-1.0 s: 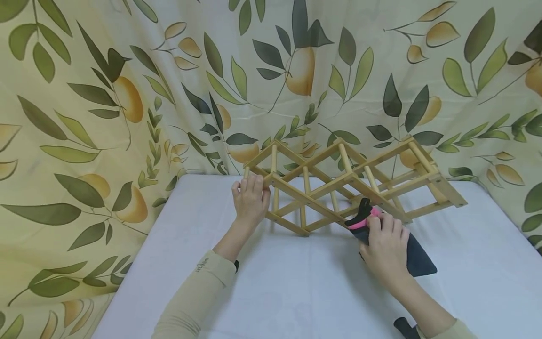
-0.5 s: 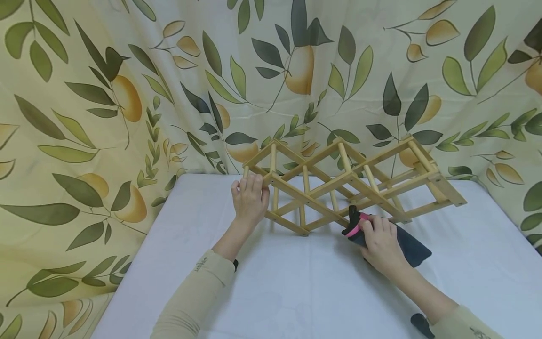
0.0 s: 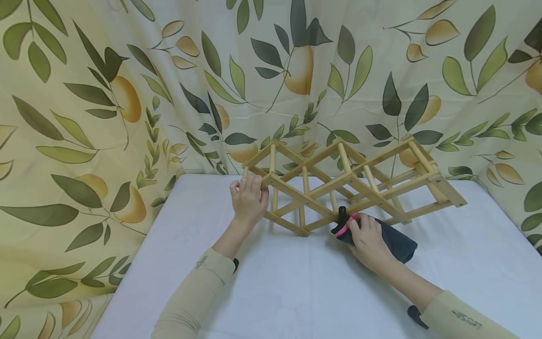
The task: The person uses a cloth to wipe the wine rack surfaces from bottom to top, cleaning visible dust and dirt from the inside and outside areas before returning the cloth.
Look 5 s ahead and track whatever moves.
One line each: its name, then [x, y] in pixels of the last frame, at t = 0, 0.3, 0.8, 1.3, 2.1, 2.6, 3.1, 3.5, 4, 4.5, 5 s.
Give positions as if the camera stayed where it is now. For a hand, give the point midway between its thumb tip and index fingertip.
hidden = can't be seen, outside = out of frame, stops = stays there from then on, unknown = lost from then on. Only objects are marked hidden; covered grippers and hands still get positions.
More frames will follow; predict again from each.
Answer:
dark cloth with pink trim: [376, 236] [376, 238] [378, 239] [377, 239] [388, 245] [382, 243] [380, 240] [390, 244] [400, 248] [440, 258] [479, 290]
right hand: [358, 231] [358, 231] [361, 229] [359, 228] [367, 229] [363, 229] [359, 226] [368, 231] [373, 237] [409, 245] [444, 263]

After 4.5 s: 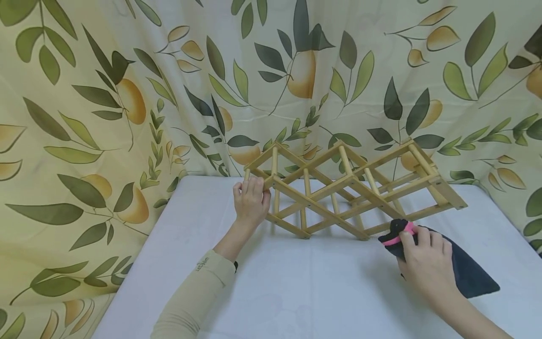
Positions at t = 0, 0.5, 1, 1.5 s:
dark cloth with pink trim: [441, 261] [482, 294] [483, 300] [483, 300]
right hand: [410, 248] [445, 267] [446, 270] [449, 272]

